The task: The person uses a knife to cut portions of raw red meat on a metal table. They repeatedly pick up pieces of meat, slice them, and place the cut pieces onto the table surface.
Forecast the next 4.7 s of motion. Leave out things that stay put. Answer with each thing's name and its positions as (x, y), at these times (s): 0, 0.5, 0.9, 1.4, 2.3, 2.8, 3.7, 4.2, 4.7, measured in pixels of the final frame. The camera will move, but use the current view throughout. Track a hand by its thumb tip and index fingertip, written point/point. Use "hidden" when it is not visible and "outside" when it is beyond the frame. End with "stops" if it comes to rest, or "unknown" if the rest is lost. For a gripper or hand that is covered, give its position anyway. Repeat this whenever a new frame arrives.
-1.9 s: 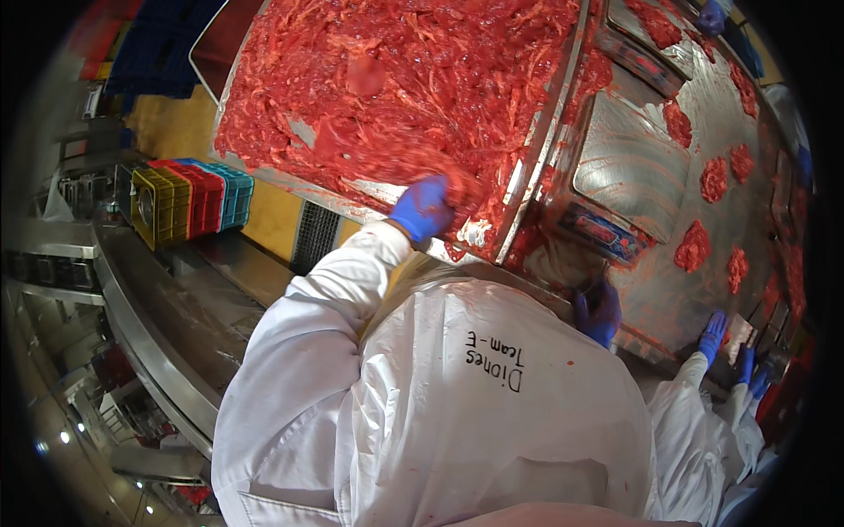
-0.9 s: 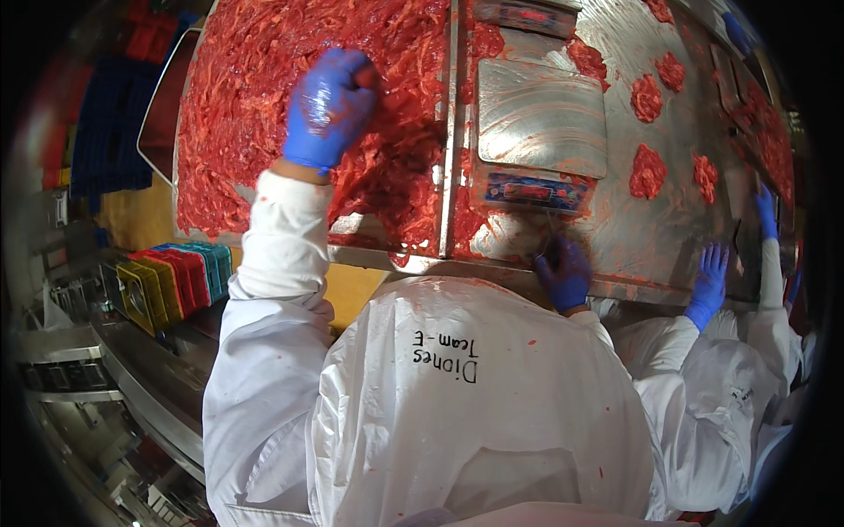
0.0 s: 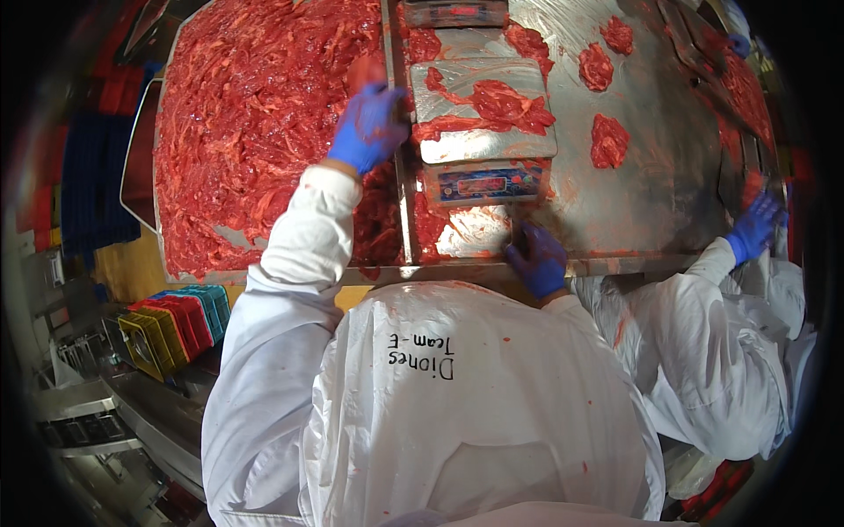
metal scissors: (516, 231) (447, 165) (539, 216) (474, 141) (463, 240) (453, 214) (468, 169) (470, 156) (552, 174)
left hand: (415, 129)/(410, 104) (413, 141)/(413, 134) (361, 167)/(360, 158) (391, 149)/(389, 137) (406, 190)/(412, 182) (399, 178)/(401, 167) (439, 158)/(436, 150) (420, 160)/(419, 153) (354, 117)/(331, 89)
right hand: (509, 248)/(520, 226) (455, 179)/(444, 177) (523, 234)/(522, 222) (468, 163)/(457, 160) (479, 268)/(480, 255) (467, 246)/(464, 229) (481, 191)/(468, 187) (485, 171)/(467, 174) (530, 197)/(529, 191)

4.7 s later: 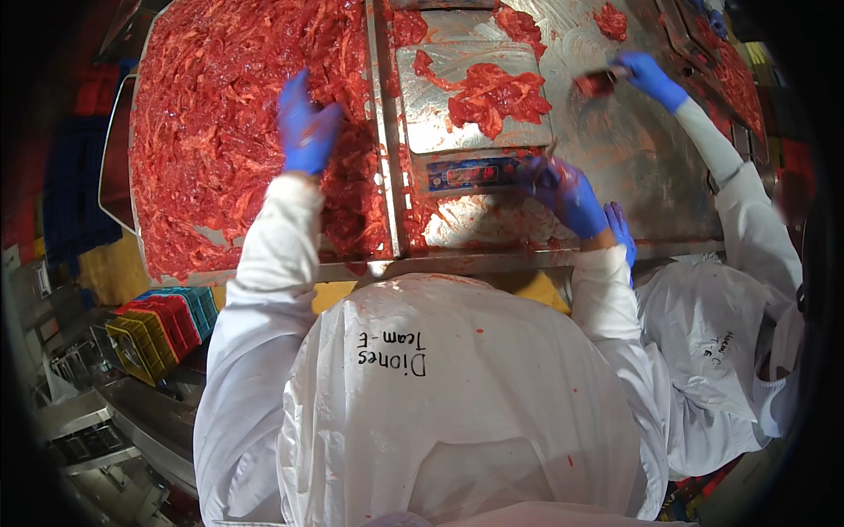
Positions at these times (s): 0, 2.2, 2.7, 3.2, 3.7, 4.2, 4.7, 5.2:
metal scissors: (546, 163) (450, 153) (435, 164) (511, 91) (510, 217) (507, 217) (491, 140) (499, 155)
portion of raw red meat: (494, 97) (497, 106) (497, 104) (578, 122) stops
portion of raw red meat: hidden hidden hidden (320, 165) (362, 120) (503, 101) (461, 99) (464, 101)
left hand: (335, 105)/(310, 76) (423, 138)/(414, 132) (383, 183)/(379, 172) (332, 179)/(330, 163) (360, 127)/(361, 119) (492, 101)/(509, 72) (428, 140)/(411, 105) (418, 138)/(410, 122)
right hand: (523, 186)/(521, 181) (462, 176)/(445, 174) (426, 193)/(415, 166) (495, 115)/(527, 78) (499, 237)/(515, 208) (502, 232)/(515, 205) (488, 169)/(487, 161) (503, 183)/(494, 177)

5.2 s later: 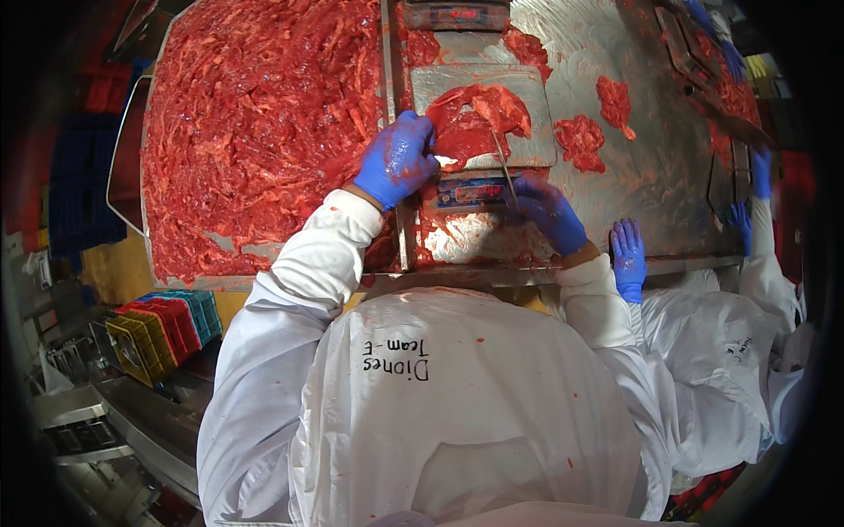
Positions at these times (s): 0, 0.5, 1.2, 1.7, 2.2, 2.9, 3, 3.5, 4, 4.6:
metal scissors: (506, 174) (470, 163) (457, 170) (533, 173) (543, 180) (521, 186) (537, 199) (506, 123) (483, 190) (458, 153)
portion of raw red meat: (475, 121) (469, 118) (471, 122) (481, 122) (481, 122) (481, 122) (481, 122) (507, 110) (490, 121) (603, 123)
left hand: (430, 156)/(423, 140) (422, 165)/(417, 158) (412, 194)/(406, 187) (322, 191)/(315, 173) (369, 201)/(373, 189) (427, 140)/(421, 117) (394, 137)/(389, 115) (478, 149)/(495, 104) (431, 160)/(424, 155) (371, 204)/(368, 192)
right hand: (509, 201)/(501, 195) (489, 173)/(474, 180) (478, 190)/(465, 193) (552, 196)/(522, 199) (560, 208)/(531, 203) (530, 223)/(513, 213) (531, 229)/(518, 216) (493, 158)/(488, 144) (492, 218)/(478, 206) (474, 165)/(449, 175)

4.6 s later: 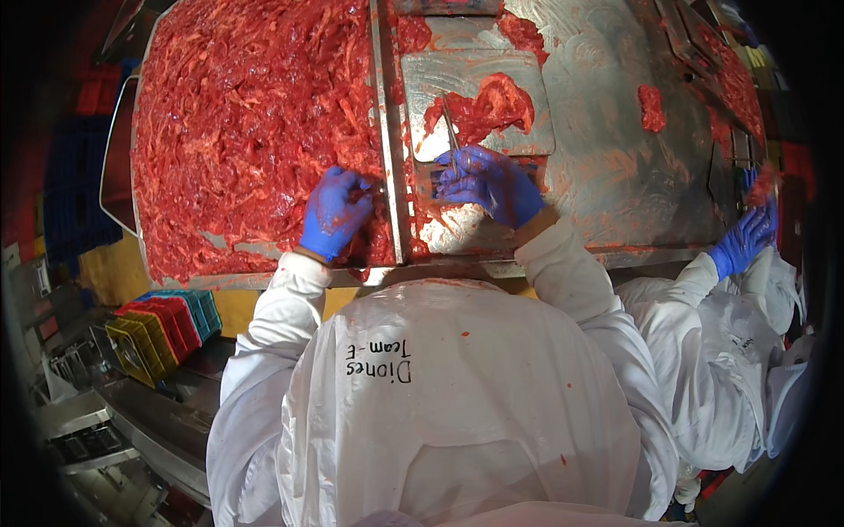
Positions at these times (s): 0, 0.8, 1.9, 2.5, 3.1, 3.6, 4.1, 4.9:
metal scissors: (452, 142) (491, 96) (542, 167) (561, 60) (603, 96) (562, 77) (655, 37) (553, 191)
clump of raw red meat: hidden (340, 158) (483, 111) (516, 103) (495, 109) (482, 120) (615, 94) hidden
left hand: (364, 196)/(361, 184) (345, 174)/(345, 166) (452, 126)/(448, 91) (303, 176)/(292, 164) (457, 133)/(458, 94) (407, 116)/(407, 109) (308, 203)/(306, 184) (335, 200)/(330, 196)
right hand: (469, 155)/(443, 164) (482, 136)/(510, 90) (512, 174)/(536, 149) (536, 91)/(536, 69) (563, 108)/(569, 93) (526, 123)/(527, 110) (641, 48)/(637, 31) (538, 209)/(547, 194)

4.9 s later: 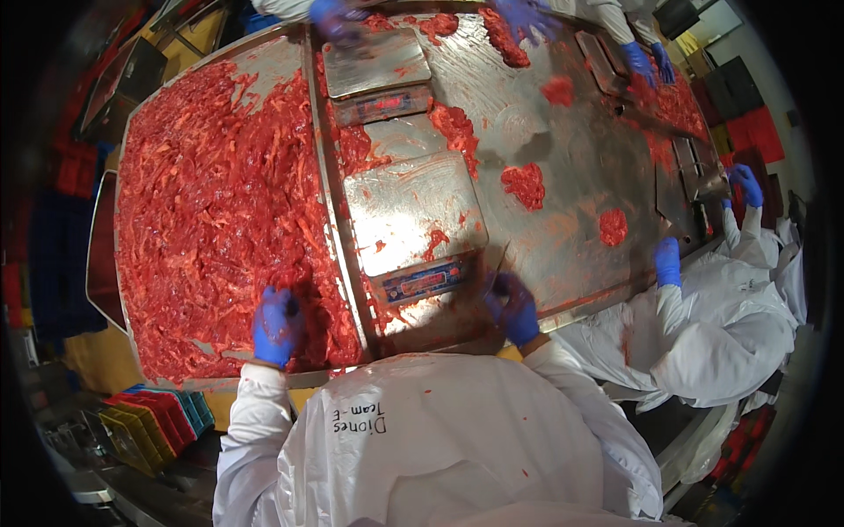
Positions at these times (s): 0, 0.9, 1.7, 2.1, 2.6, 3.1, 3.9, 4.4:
metal scissors: (497, 271) (444, 287) (383, 252) (453, 308) (502, 256) (479, 252) (491, 260) (386, 271)
portion of raw red meat: (286, 283) (405, 204) (402, 213) (417, 210) stops
left hand: (306, 311)/(301, 308) (349, 233)/(344, 205) (392, 304)/(390, 300) (316, 291)/(308, 273) (307, 251)/(298, 235) (356, 302)/(355, 289) (393, 253)/(399, 238) (344, 235)/(338, 198)
right hand: (485, 292)/(492, 275) (441, 310)/(444, 292) (390, 260)/(385, 264) (453, 323)/(439, 311) (484, 274)/(484, 267) (462, 271)/(459, 263) (471, 287)/(469, 274) (397, 293)/(395, 288)

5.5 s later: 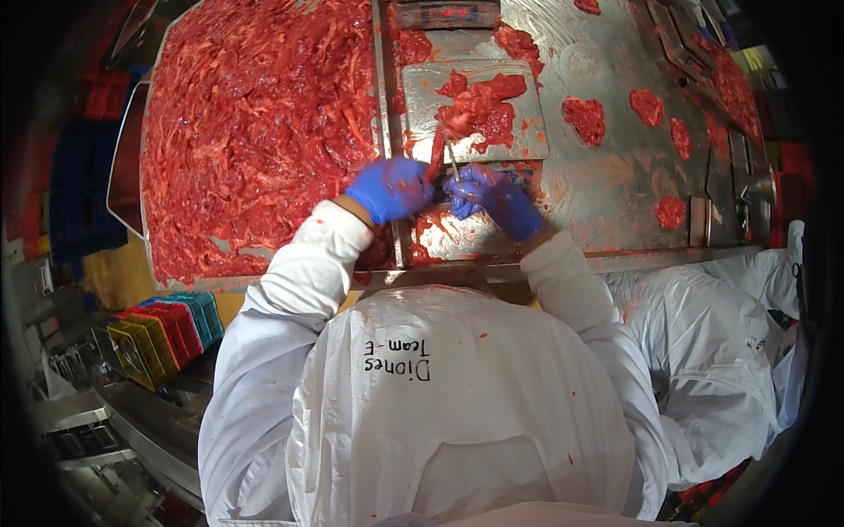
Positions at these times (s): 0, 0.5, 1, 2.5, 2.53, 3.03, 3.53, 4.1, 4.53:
metal scissors: (452, 163) (519, 218) (534, 126) (513, 238) (513, 236) (537, 227) (483, 155) (460, 170) (448, 164)
portion of raw red meat: (477, 109) (479, 113) (483, 119) (600, 218) stops
portion of raw red meat: hidden hidden hidden (364, 193) (364, 181) (483, 121) (476, 106) (466, 109) (460, 108)
left hand: (429, 188)/(419, 184) (302, 171)/(291, 152) (439, 148)/(450, 115) (357, 207)/(364, 183) (359, 196)/(368, 170) (380, 126)/(376, 114) (462, 162)/(460, 145) (434, 186)/(436, 177) (427, 209)/(431, 203)
right hand: (458, 191)/(454, 190) (515, 230)/(514, 227) (508, 151)/(506, 136) (501, 254)/(519, 224) (500, 255)/(519, 225) (516, 247)/(528, 229) (498, 155)/(491, 155) (476, 194)/(463, 190) (459, 177)/(445, 178)

